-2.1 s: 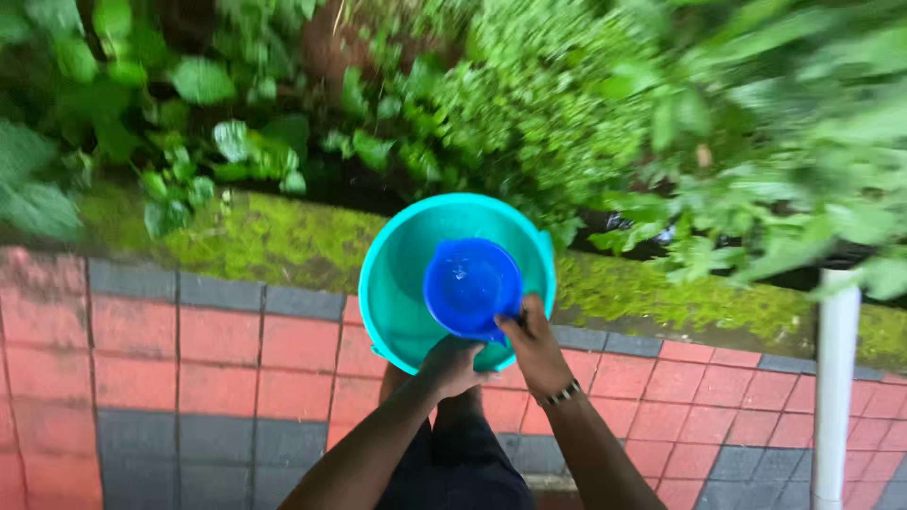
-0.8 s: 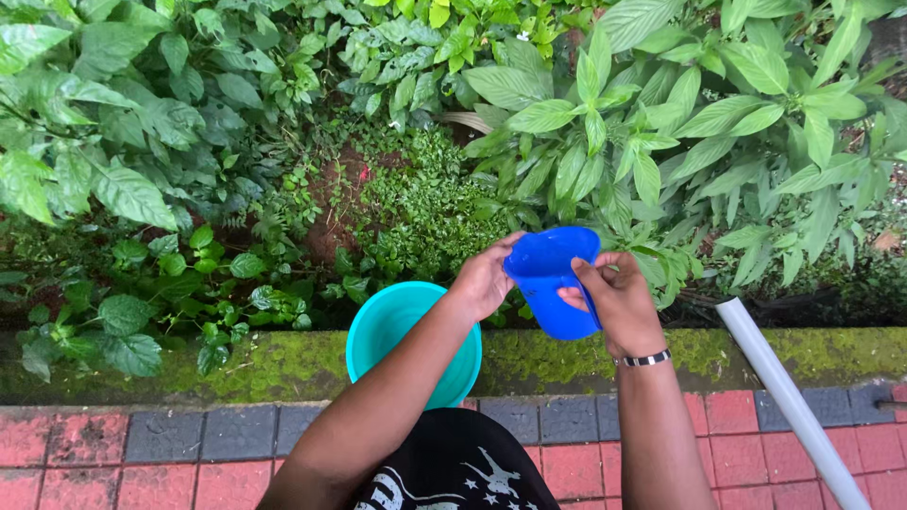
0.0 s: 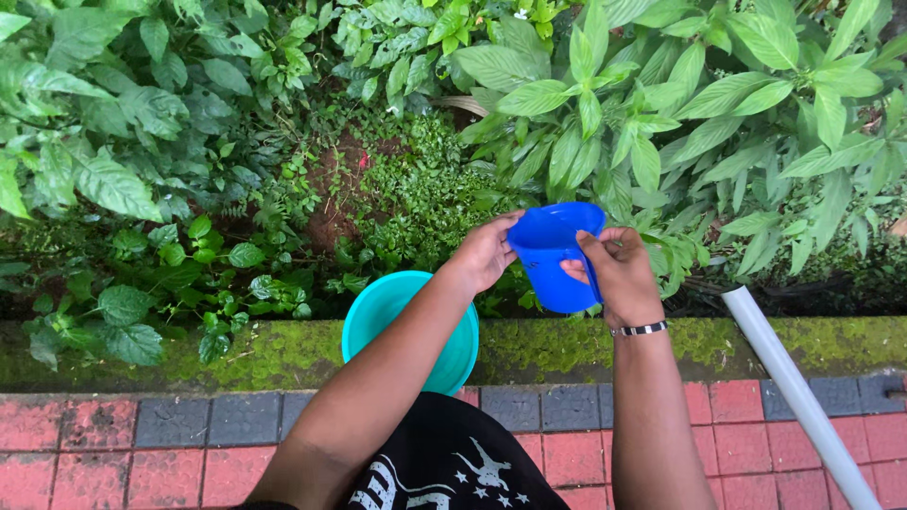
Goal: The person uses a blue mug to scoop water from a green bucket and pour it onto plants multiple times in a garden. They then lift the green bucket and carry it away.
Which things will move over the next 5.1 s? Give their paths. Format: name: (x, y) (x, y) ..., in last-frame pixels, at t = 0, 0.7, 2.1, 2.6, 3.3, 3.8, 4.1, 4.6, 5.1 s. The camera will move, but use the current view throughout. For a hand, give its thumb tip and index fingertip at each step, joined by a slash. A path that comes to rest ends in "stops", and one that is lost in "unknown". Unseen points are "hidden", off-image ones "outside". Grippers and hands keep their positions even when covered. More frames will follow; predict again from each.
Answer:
blue plastic mug: (558, 255) (556, 251) (505, 211) (485, 210) (433, 212) (442, 207) (503, 210) (479, 215) (481, 211)
left hand: (512, 219)/(525, 213) (501, 209)/(520, 210) (441, 180)/(467, 189) (407, 180)/(439, 188) (341, 196)/(382, 197) (353, 191)/(393, 194) (422, 180)/(450, 188) (403, 196)/(431, 200) (422, 209)/(438, 198)
right hand: (584, 235)/(598, 238) (578, 227)/(592, 228) (523, 182)/(536, 180) (511, 182)/(521, 180) (446, 180)/(459, 175) (455, 173)/(470, 170) (518, 171)/(534, 173) (491, 183)/(506, 180) (491, 176)/(507, 175)

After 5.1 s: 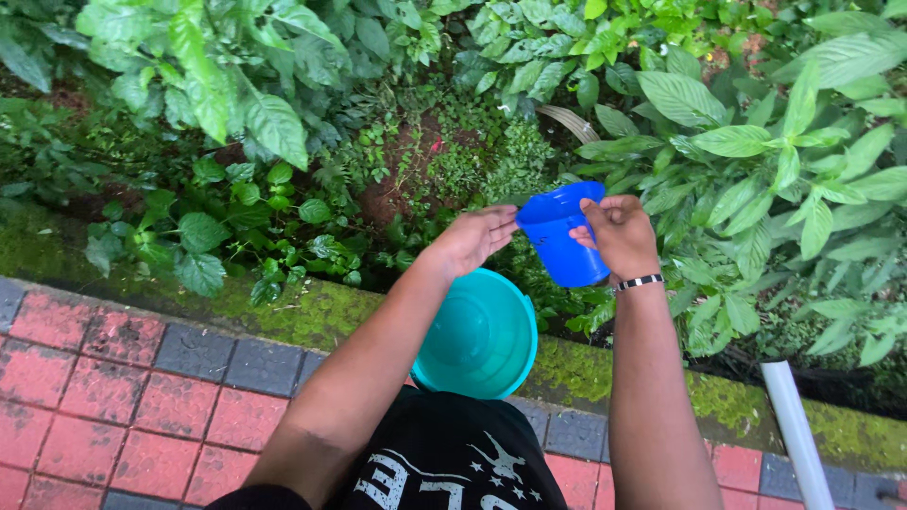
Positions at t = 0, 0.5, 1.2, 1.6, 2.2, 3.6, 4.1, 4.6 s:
blue plastic mug: (565, 232) (628, 266) (558, 225) (624, 261) (604, 272) (592, 280) (626, 286) (629, 304)
left hand: (503, 215)/(517, 207) (578, 252)/(584, 232) (503, 216)/(509, 206) (570, 239)/(571, 231) (542, 256)/(546, 246) (536, 270)/(537, 259) (564, 273)/(567, 264) (574, 287)/(575, 281)
right hand: (587, 202)/(600, 204) (659, 238)/(672, 246) (582, 192)/(593, 197) (653, 227)/(662, 236) (629, 236)/(633, 245) (610, 240)/(621, 246) (641, 247)/(653, 254) (646, 267)/(656, 276)

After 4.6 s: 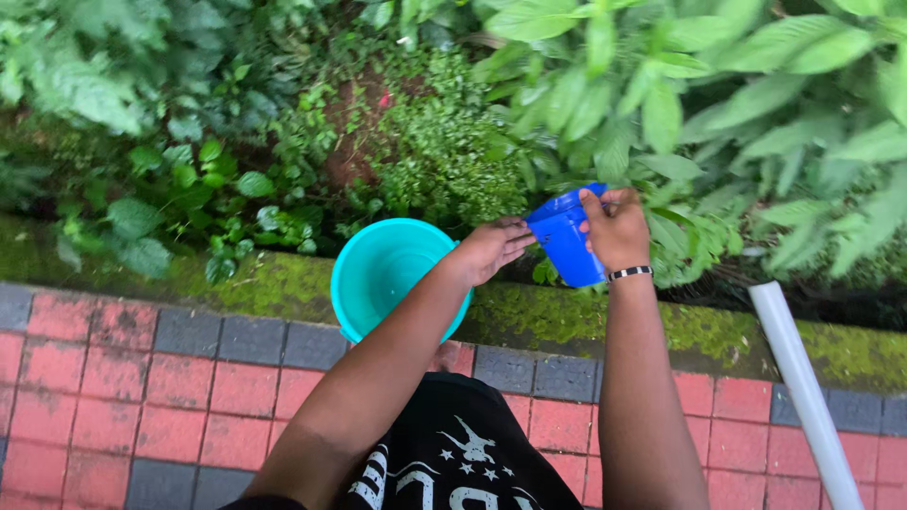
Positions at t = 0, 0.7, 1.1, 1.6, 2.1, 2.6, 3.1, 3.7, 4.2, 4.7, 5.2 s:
blue plastic mug: (570, 235) (433, 286) (423, 296) (443, 334) (394, 327) (497, 310) (609, 328) (546, 193) (587, 271) (570, 258) (612, 290)
green plastic bucket: (401, 285) (401, 285) (395, 267) (393, 277) (398, 286) (410, 323) stops
left hand: (521, 226)/(528, 220) (431, 345)/(433, 338) (450, 381)/(446, 365) (447, 393)/(441, 373) (450, 395)/(446, 377) (473, 360)/(473, 357) (566, 299)/(578, 292) (503, 188)/(514, 185) (546, 254)/(557, 254) (531, 257)/(541, 247) (547, 293)/(559, 287)
right hand: (581, 193)/(598, 201) (452, 288)/(464, 278) (423, 307)/(433, 292) (416, 344)/(418, 339) (415, 332)/(427, 325) (514, 324)/(526, 322) (624, 332)/(656, 312) (566, 184)/(575, 166) (608, 269)/(614, 253) (595, 239)/(598, 229) (632, 264)/(638, 255)

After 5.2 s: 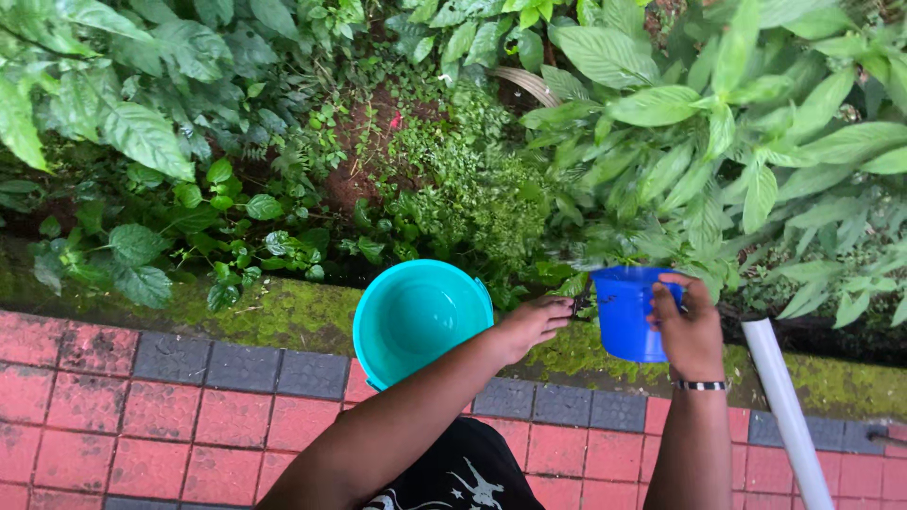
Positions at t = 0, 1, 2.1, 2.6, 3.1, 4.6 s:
blue plastic mug: (633, 312) (470, 338) (427, 288) (432, 283) (449, 297) outside
green plastic bucket: (422, 327) (422, 327) (443, 328) (438, 337) (442, 333) (755, 472)
left hand: (565, 308)/(573, 302) (428, 366)/(424, 367) (431, 407)/(407, 408) (410, 408)/(404, 417) (388, 389)/(380, 397) (610, 469)/(613, 442)
right hand: (653, 288)/(658, 280) (489, 346)/(497, 340) (428, 266)/(415, 260) (461, 280)/(464, 257) (476, 400)/(468, 386) outside

